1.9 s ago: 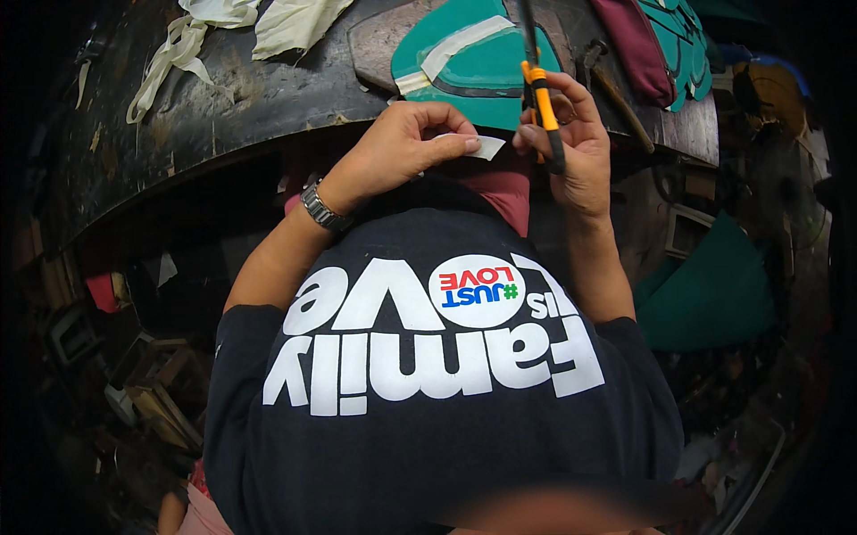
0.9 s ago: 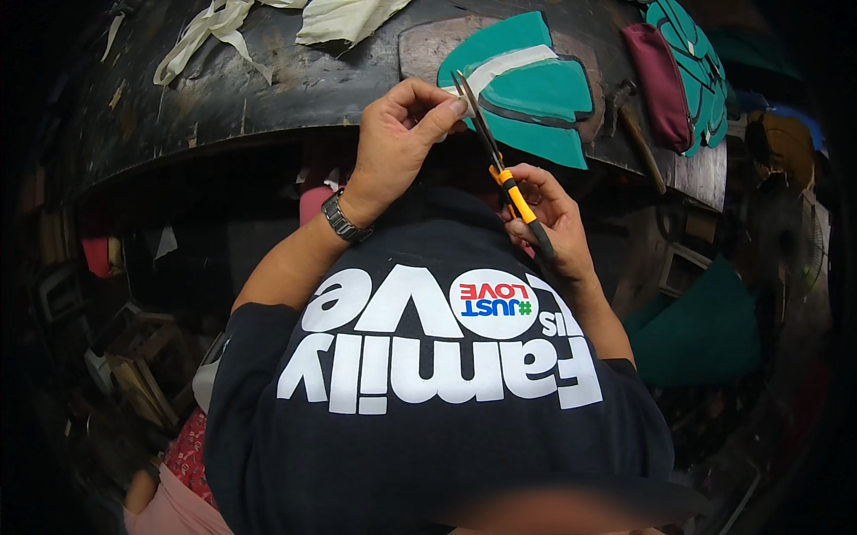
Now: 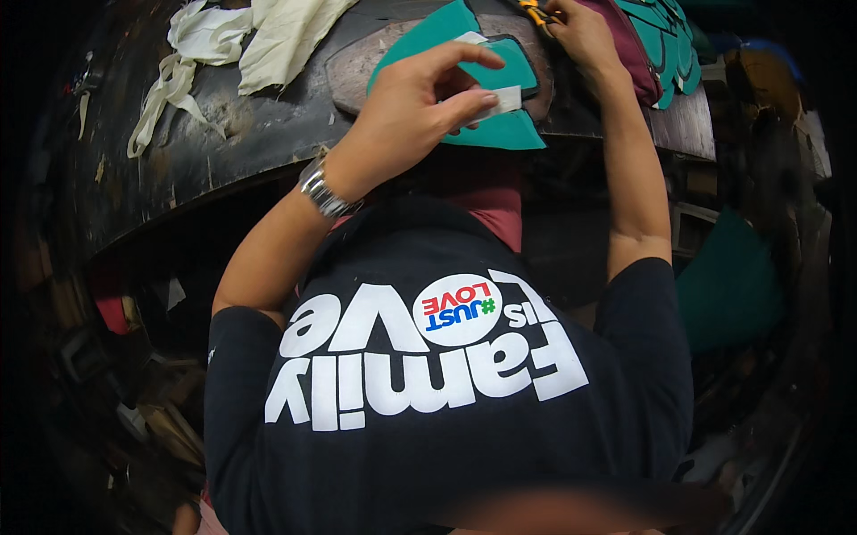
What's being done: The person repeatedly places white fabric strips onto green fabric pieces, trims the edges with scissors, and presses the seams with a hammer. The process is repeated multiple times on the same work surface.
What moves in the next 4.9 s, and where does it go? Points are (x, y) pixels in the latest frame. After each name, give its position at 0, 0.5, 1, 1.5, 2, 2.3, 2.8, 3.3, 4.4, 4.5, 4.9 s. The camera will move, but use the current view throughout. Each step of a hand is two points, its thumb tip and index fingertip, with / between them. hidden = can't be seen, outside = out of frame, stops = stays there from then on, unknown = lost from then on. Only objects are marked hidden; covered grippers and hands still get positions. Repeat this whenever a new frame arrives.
orange and black scissors: (534, 11) (545, 25) stops
green fabric shoe upper: (469, 74) (469, 74) (455, 80) (463, 86) (459, 83) (458, 84) stops
white fabric strip: (498, 102) (510, 104) (506, 103) (475, 107) (469, 110) (463, 111) (443, 112) (428, 114) stops
left hand: (489, 102)/(496, 72) (501, 102)/(506, 66) (500, 99)/(506, 69) (456, 116)/(456, 95) (457, 117)/(459, 90) (449, 115)/(453, 86) (419, 109)/(423, 81) (415, 118)/(423, 87) (411, 118)/(419, 87) (409, 117)/(416, 83) (406, 114)/(413, 84)
right hand: (541, 14)/(550, 10) (532, 85)/(532, 64) (512, 128)/(512, 101) (506, 135)/(511, 101) (508, 139)/(490, 107) (484, 144)/(466, 114) (477, 148)/(461, 113) (444, 154)/(437, 109) (455, 155)/(441, 116) (456, 156)/(439, 118) (456, 156)/(433, 117)

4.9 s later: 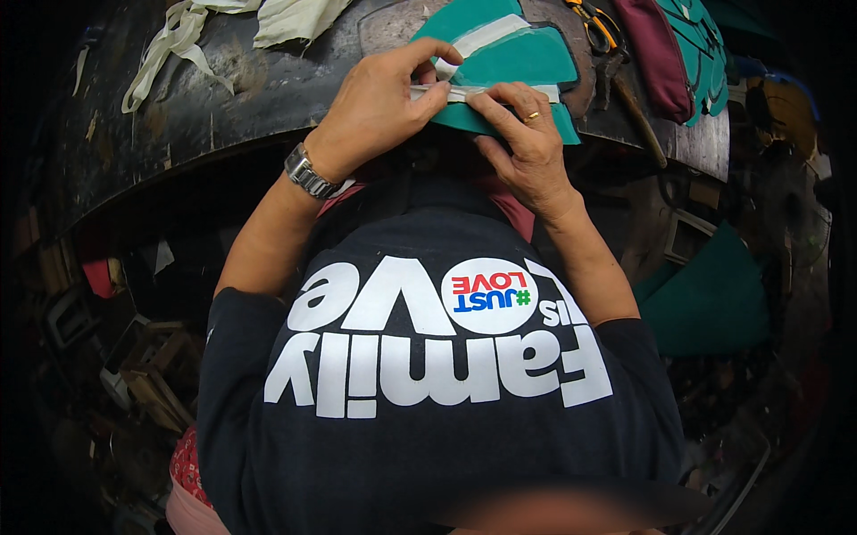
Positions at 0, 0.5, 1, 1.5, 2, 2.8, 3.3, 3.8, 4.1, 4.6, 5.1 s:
orange and black scissors: (589, 20) (589, 20) (589, 20) (589, 20) (589, 20) (589, 20) (589, 20) (583, 9) outside (544, 109) (508, 138)
green fabric shoe upper: (495, 67) (500, 67) (498, 66) (497, 66) (496, 65) (497, 62) (496, 58) (503, 66) (500, 48) (501, 42) (504, 39)
white fabric strip: (459, 94) (457, 91) (461, 89) (459, 86) (458, 81) (467, 84) (455, 81) (472, 84) (466, 71) (458, 63) (443, 64)
left hand: (443, 88)/(454, 58) (440, 77)/(453, 43) (447, 80)/(463, 43) (440, 76)/(459, 42) (447, 66)/(455, 27) (440, 66)/(455, 21) (437, 68)/(452, 22) (438, 66)/(451, 15) (443, 58)/(448, 11) (443, 61)/(455, 26) (437, 48)/(452, 24)
right hand: (486, 140)/(471, 96) (485, 140)/(459, 93) (483, 140)/(456, 96) (462, 144)/(467, 92) (463, 138)/(459, 91) (462, 131)/(448, 74) (451, 96)/(462, 52) (596, 32)/(601, 10) (592, 10)/outside (582, 147)/(552, 103) (563, 147)/(502, 143)

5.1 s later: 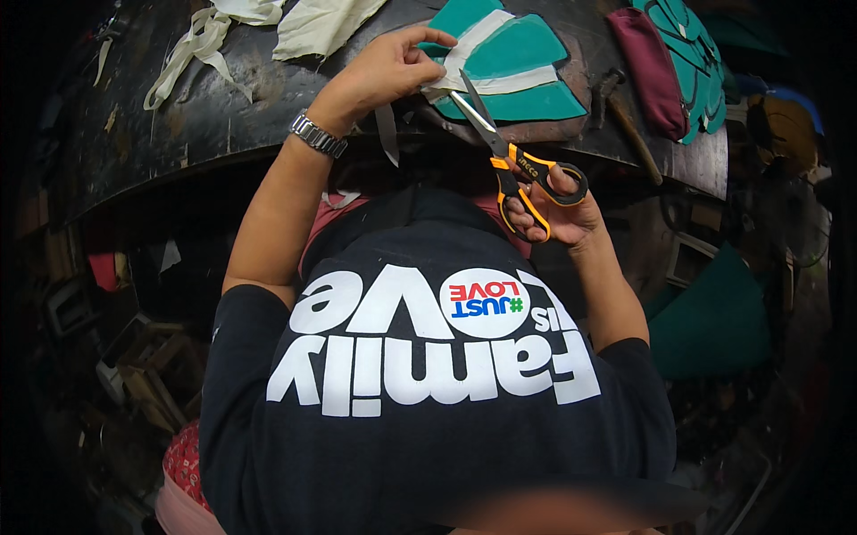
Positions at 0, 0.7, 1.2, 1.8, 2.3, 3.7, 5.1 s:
orange and black scissors: (506, 155) (504, 154) (517, 139) outside (565, 10) stops
wooden-handled hammer: (625, 123) (625, 123) (625, 123) (623, 118) (622, 115) (567, 108) (506, 57)
green fabric shoe upper: (503, 62) (502, 62) (496, 55) (486, 66) (487, 68) (479, 69) (464, 83)
white fabric strip: (447, 84) (441, 85) (419, 90) (415, 151) hidden hidden hidden
left hand: (442, 69)/(456, 47) (436, 70)/(451, 51) (428, 90)/(442, 63) (421, 146)/(442, 119) (437, 139)/(454, 115) (434, 138)/(441, 122) (434, 156)/(442, 142)
right hand: (559, 165)/(501, 162) (536, 168)/(509, 155) (543, 166)/(529, 137) (562, 1)/(570, 6) (628, 137)/(634, 108) (559, 129)/(568, 102) (509, 71)/(516, 37)

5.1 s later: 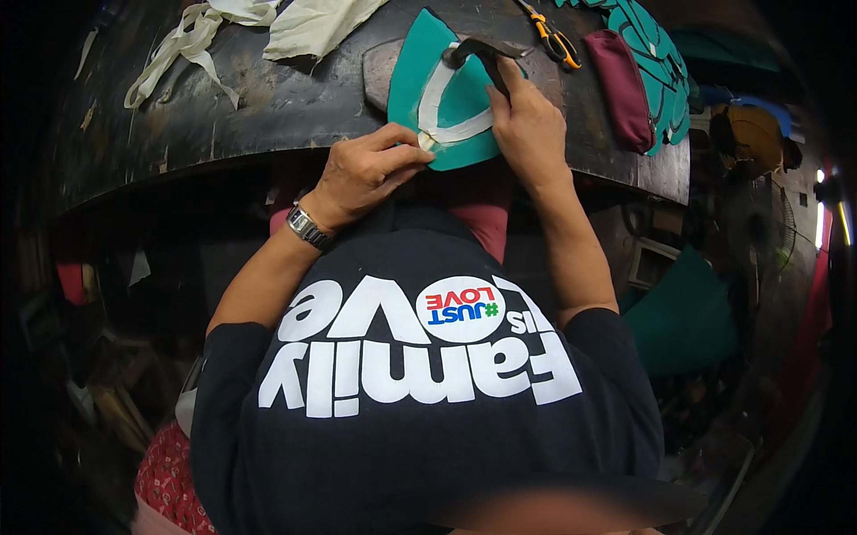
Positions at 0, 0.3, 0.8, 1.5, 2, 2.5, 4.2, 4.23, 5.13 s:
wooden-handled hammer: (498, 78) (540, 69) (597, 134) stops
green fabric shoe upper: (449, 99) (457, 95) (457, 96) (448, 99) (511, 13) outside hidden hidden hidden
green fabric shoe upper: hidden hidden hidden hidden hidden (634, 30) (464, 63) stops
white fabric strip: hidden hidden (349, 67) (370, 77) (370, 88) (369, 97) (416, 112) (417, 113) (454, 159)
left hand: (417, 168)/(427, 155) (414, 166)/(416, 144) (370, 73)/(374, 51) (371, 90)/(367, 49) (366, 97)/(364, 64) (363, 106)/(365, 82) (421, 121)/(416, 89) (420, 120)/(415, 89) (424, 124)/(429, 115)
right hand: (491, 89)/(501, 57) (531, 82)/(545, 56) (553, 105)/(578, 74) (480, 101)/(498, 59) (589, 30)/(593, 12) (614, 2)/(622, 8) (426, 147)/(423, 107) (423, 147)/(421, 111) (441, 131)/(438, 123)

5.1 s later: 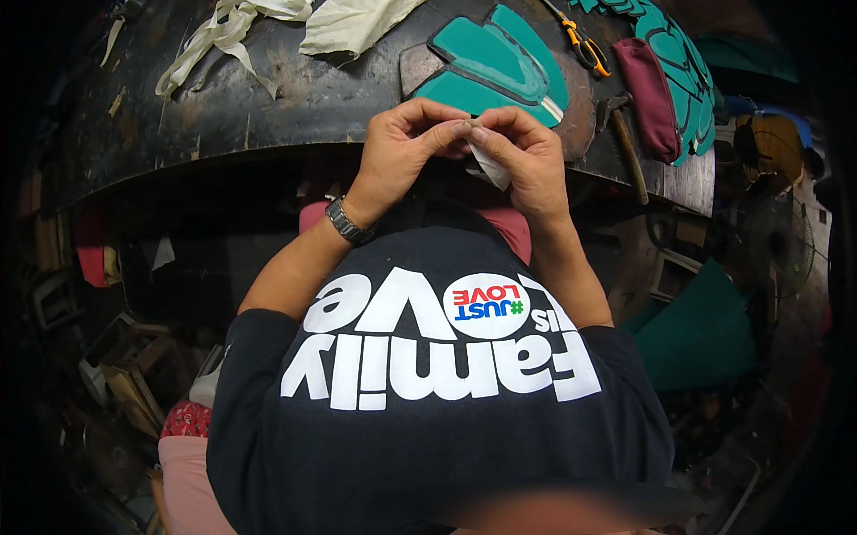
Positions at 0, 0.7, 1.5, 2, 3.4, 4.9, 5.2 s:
white fabric strip: (487, 160) (512, 137) (490, 128) (492, 126) (487, 77) (505, 86) (505, 86)
left hand: (459, 125)/(464, 117) (459, 120)/(461, 101) (462, 125)/(458, 104) (471, 123)/(466, 72) (499, 137)/(511, 92) (516, 149)/(523, 100) (518, 149)/(529, 100)
right hand: (475, 133)/(472, 124) (501, 72)/(499, 69) (459, 58)/(463, 56) (463, 63)/(475, 42) (511, 91)/(514, 73) (546, 101)/(554, 103) (544, 98)/(552, 98)

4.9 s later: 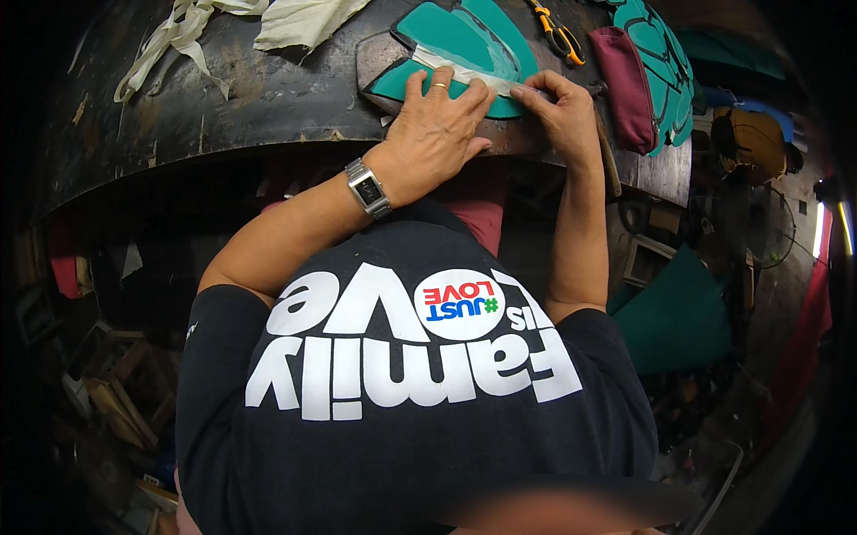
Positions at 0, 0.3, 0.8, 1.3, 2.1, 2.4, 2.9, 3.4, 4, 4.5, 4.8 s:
green fabric shoe upper: (459, 62) (459, 62) (459, 63) (467, 57) (458, 54) (456, 55) (451, 55) (455, 55) (447, 82) (438, 87) (435, 83)
white fabric strip: (471, 75) (471, 76) (468, 74) (498, 85) (459, 67) (451, 62) (446, 64) (450, 64) (432, 97) (402, 77) (399, 74)
left hand: (481, 141)/(490, 90) (483, 141)/(496, 89) (485, 140)/(499, 88) (482, 121)/(493, 76) (467, 139)/(473, 89) (467, 140)/(476, 92) (468, 142)/(474, 95) (467, 141)/(473, 94) (416, 71)/(420, 39) (394, 119)/(394, 61) (372, 147)/(401, 90)
right hand: (514, 91)/(524, 92) (512, 87)/(521, 87) (508, 80)/(522, 82) (507, 80)/(519, 85) (478, 78)/(521, 77) (465, 76)/(522, 74) (444, 56)/(486, 54) (435, 46)/(474, 52) (481, 87)/(488, 90) (565, 22)/(573, 14) (551, 27)/(552, 6)

